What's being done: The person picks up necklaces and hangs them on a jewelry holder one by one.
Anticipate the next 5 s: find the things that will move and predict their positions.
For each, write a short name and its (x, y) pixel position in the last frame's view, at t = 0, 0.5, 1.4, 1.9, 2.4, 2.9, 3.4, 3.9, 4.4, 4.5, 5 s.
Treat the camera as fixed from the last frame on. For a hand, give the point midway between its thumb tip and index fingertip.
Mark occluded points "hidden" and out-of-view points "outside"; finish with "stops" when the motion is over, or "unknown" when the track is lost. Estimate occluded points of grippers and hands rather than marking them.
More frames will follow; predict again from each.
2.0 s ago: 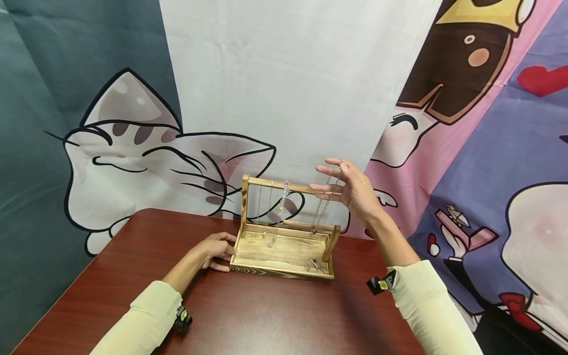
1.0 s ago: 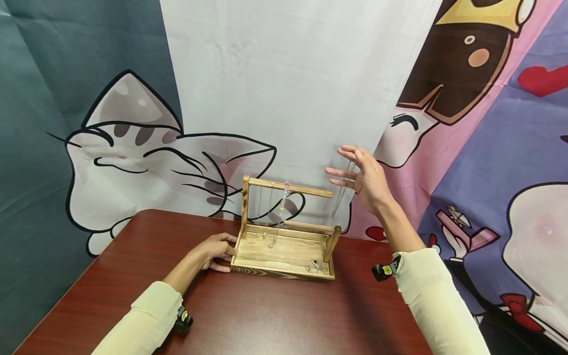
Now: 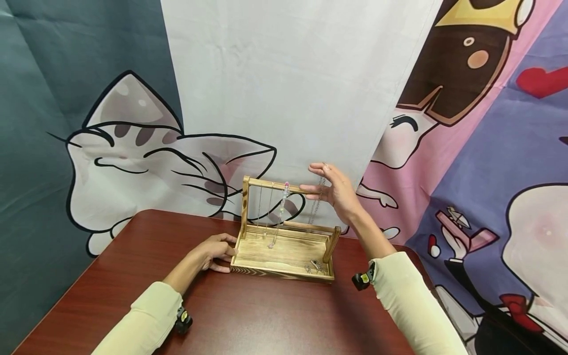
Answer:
long silver necklace with blue pendant: (315, 203) (305, 210) (292, 218) stops
right hand: (316, 166) (305, 174) (291, 197) (291, 204) (298, 205) (298, 210) (289, 222) (283, 238) (288, 255) (290, 259) (298, 277)

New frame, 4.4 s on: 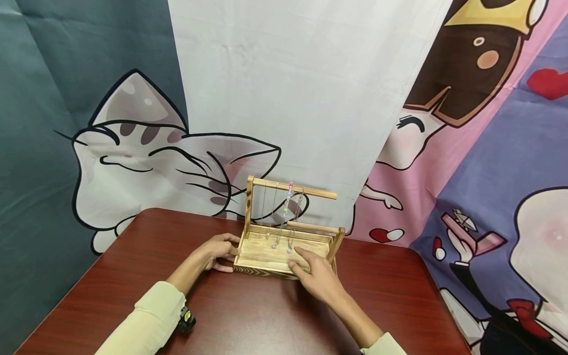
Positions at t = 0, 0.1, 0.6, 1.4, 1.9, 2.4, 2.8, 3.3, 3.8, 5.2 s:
right hand: (291, 256) (294, 260) (301, 278) (296, 277) (291, 268) (295, 257) (302, 249) (303, 253) (302, 253) (301, 242)

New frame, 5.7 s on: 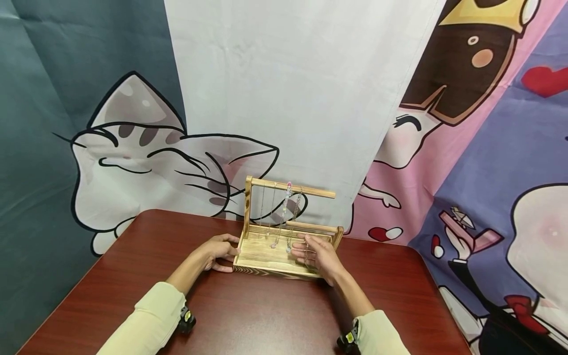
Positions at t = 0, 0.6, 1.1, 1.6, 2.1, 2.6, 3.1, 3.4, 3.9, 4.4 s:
short silver chain necklace: (307, 253) (310, 254) (311, 256) (307, 254) (311, 246) (324, 230) (338, 213) (347, 206) (352, 205) (347, 203)
right hand: (301, 236) (303, 234) (303, 235) (305, 231) (312, 217) (326, 199) (342, 183) (353, 174) (358, 173) (352, 171)

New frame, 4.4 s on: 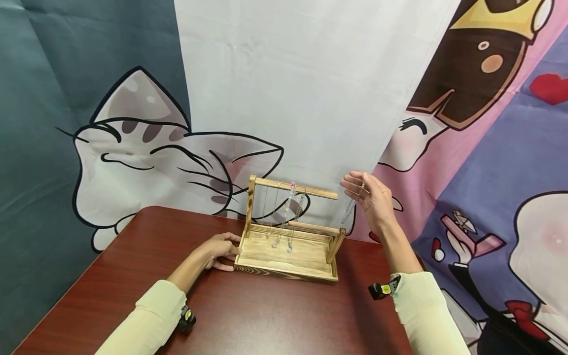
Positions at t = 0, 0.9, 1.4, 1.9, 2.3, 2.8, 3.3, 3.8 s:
short silver chain necklace: (351, 205) (336, 204) (325, 203) (318, 209) stops
right hand: (357, 173) (338, 172) (327, 174) (319, 184) (315, 196) (315, 203) (316, 208) (321, 211)

